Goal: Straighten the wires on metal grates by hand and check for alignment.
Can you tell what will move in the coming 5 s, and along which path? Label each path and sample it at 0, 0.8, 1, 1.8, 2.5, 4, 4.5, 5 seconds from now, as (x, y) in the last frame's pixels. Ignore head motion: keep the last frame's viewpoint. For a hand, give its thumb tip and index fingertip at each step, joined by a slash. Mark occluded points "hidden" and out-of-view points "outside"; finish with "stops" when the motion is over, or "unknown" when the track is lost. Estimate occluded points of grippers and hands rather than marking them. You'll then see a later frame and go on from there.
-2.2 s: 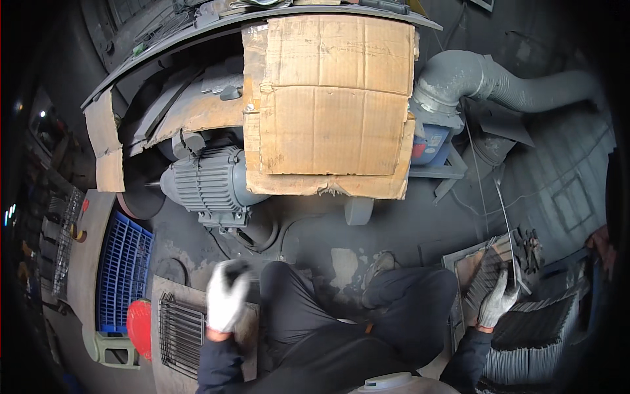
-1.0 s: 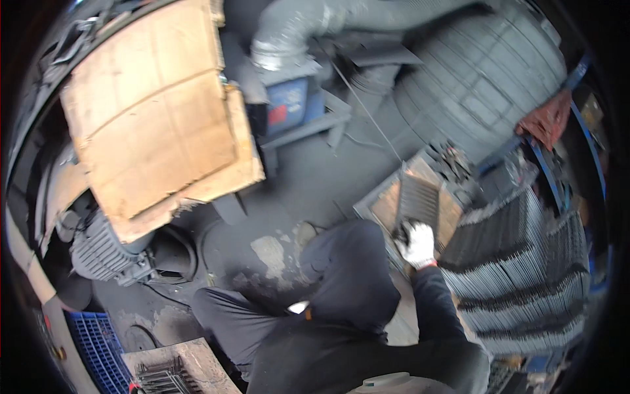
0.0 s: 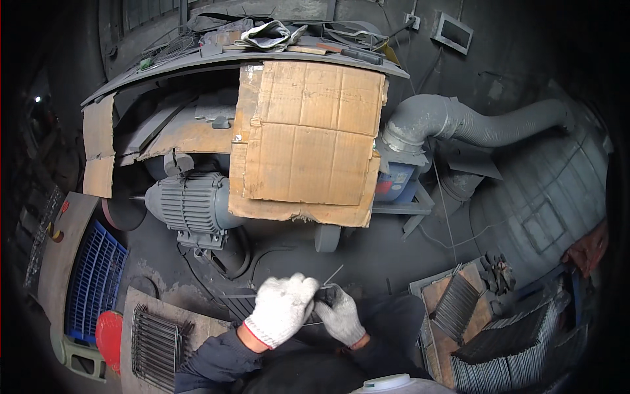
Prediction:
metal wire grate: (281, 308) (337, 291) (311, 290) (351, 295) (316, 292) (337, 282) (301, 288) (365, 299)
left hand: (305, 299)/(307, 285) (311, 270)/(305, 271) (291, 268)/(286, 270) (320, 274)/(316, 271) (293, 268)/(290, 271) (313, 273)/(306, 270) (278, 269)/(277, 266) (336, 278)/(338, 276)
right hand: (315, 304)/(321, 286) (363, 272)/(361, 268) (343, 272)/(342, 267) (374, 274)/(372, 269) (346, 273)/(344, 271) (363, 272)/(364, 265) (334, 269)/(331, 267) (407, 285)/(404, 275)

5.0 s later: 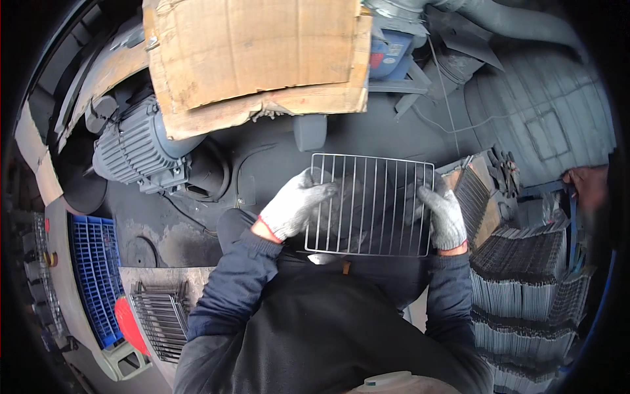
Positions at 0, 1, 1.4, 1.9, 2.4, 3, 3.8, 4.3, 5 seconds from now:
metal wire grate: (370, 205) (468, 206) stops
metal wire grate: (159, 320) (159, 320) (164, 312) (245, 258) (332, 199) (345, 192) (290, 198) (296, 199) (308, 192)
left hand: (332, 188)/(333, 183) (126, 299)/(122, 295) (125, 302)/(124, 304) (242, 233)/(239, 220) (298, 188)/(291, 185) (307, 181)/(303, 179) (262, 187)/(262, 186) (265, 188)/(263, 186) (279, 185)/(274, 183)
right hand: (423, 190)/(417, 175) (467, 225)/(469, 208) (458, 229)/(469, 215) (287, 237)/(284, 206) (366, 180)/(362, 176) (375, 167)/(371, 164) (326, 169)/(324, 173) (328, 170)/(326, 170) (339, 168)/(336, 164)

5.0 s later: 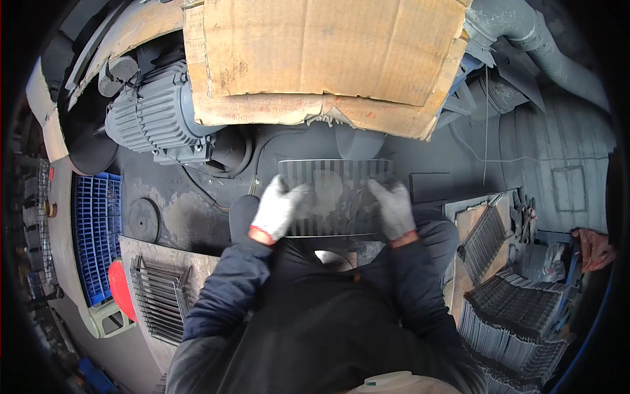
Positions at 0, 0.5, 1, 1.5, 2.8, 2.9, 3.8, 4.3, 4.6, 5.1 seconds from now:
metal wire grate: (335, 198) (371, 200) (319, 221) (380, 191) (323, 202) (325, 202) (355, 209) (362, 208) (320, 207) (304, 204)
left hand: (307, 187)/(301, 182) (344, 184)/(337, 180) (284, 214)/(279, 208) (315, 243)/(268, 219) (295, 192)/(292, 187) (300, 189)/(298, 186) (322, 189)/(319, 185) (333, 192)/(331, 187) (292, 187)/(290, 184) (276, 183)/(279, 184)
right hand: (373, 182)/(371, 177) (411, 191)/(404, 185) (370, 204)/(371, 192) (405, 229)/(412, 217) (364, 194)/(362, 184) (370, 194)/(368, 184) (393, 194)/(389, 186) (403, 196)/(400, 188) (364, 191)/(358, 185) (350, 186)/(345, 185)

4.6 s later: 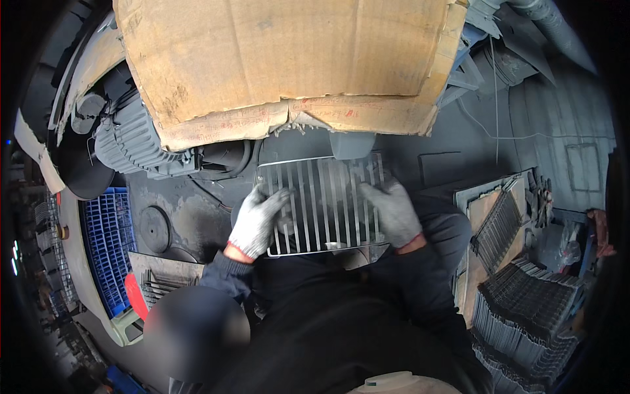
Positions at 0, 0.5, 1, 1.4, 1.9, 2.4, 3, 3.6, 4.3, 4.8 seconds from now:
metal wire grate: (322, 205) (304, 204) (393, 230) (332, 240) (344, 243) (366, 186) (310, 209) (519, 253) (503, 235) (501, 229)
metal wire grate: (163, 286) (163, 286) (163, 286) (163, 286) (163, 286) (163, 286) (163, 286) (163, 286) (170, 307) (186, 308)
left hand: (286, 191)/(284, 187) (269, 188)/(274, 188) (346, 221)/(345, 209) (285, 248)/(280, 238) (298, 238)/(289, 239) (329, 186)/(320, 181) (267, 218)/(262, 199) (144, 285)/(144, 281) (132, 303)/(131, 298) unknown
right hand: (365, 189)/(359, 181) (349, 184)/(345, 182) (435, 233)/(440, 215) (382, 232)/(388, 217) (384, 237)/(391, 227) (400, 176)/(404, 167) (350, 184)/(351, 177) (527, 261)/(531, 261) (499, 258)/(506, 246) (489, 250)/(497, 238)

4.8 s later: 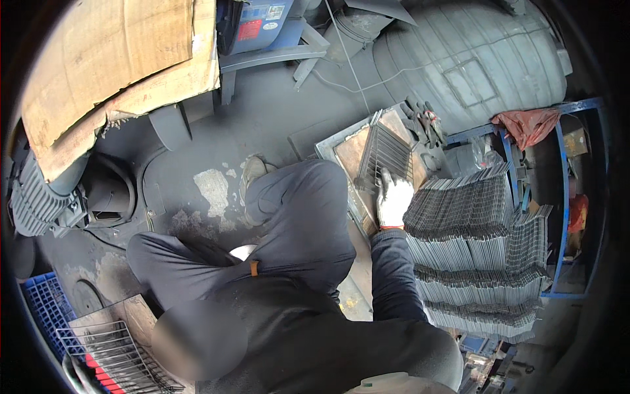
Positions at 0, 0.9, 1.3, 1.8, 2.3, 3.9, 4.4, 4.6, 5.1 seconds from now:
metal wire grate: (122, 352) (136, 307) (188, 248) (197, 256) (204, 254) (195, 249) (193, 236) (196, 209) (230, 180)
right hand: (383, 185)/(384, 169) (364, 182)/(375, 166) (227, 225)/(237, 168) (218, 252)/(206, 228) (346, 201)/(362, 185) (286, 202)/(296, 207) (213, 213)/(207, 201) (222, 182)/(219, 175) (261, 148)/(257, 145)

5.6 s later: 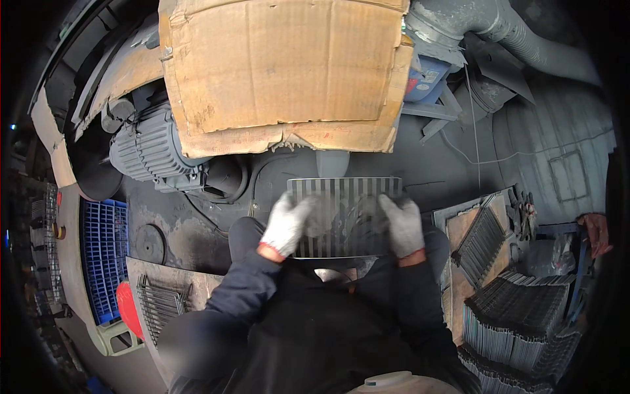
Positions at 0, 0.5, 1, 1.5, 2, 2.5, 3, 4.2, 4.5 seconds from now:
metal wire grate: (345, 218) (327, 218) (317, 220) (306, 221) (306, 222) (335, 217) (363, 221) (321, 251) (326, 253)
left hand: (313, 200)/(309, 199) (300, 201)/(299, 200) (290, 203)/(290, 201) (277, 205)/(278, 202) (278, 205)/(278, 204) (301, 196)/(304, 196) (326, 199)/(328, 197) (277, 257)/(272, 247) (282, 260)/(274, 250)
right hand: (381, 198)/(378, 195) (367, 199)/(364, 195) (358, 198)/(355, 196) (346, 199)/(344, 194) (344, 195)/(341, 196) (377, 206)/(372, 199) (401, 209)/(397, 199) (363, 249)/(369, 232) (365, 252)/(374, 238)

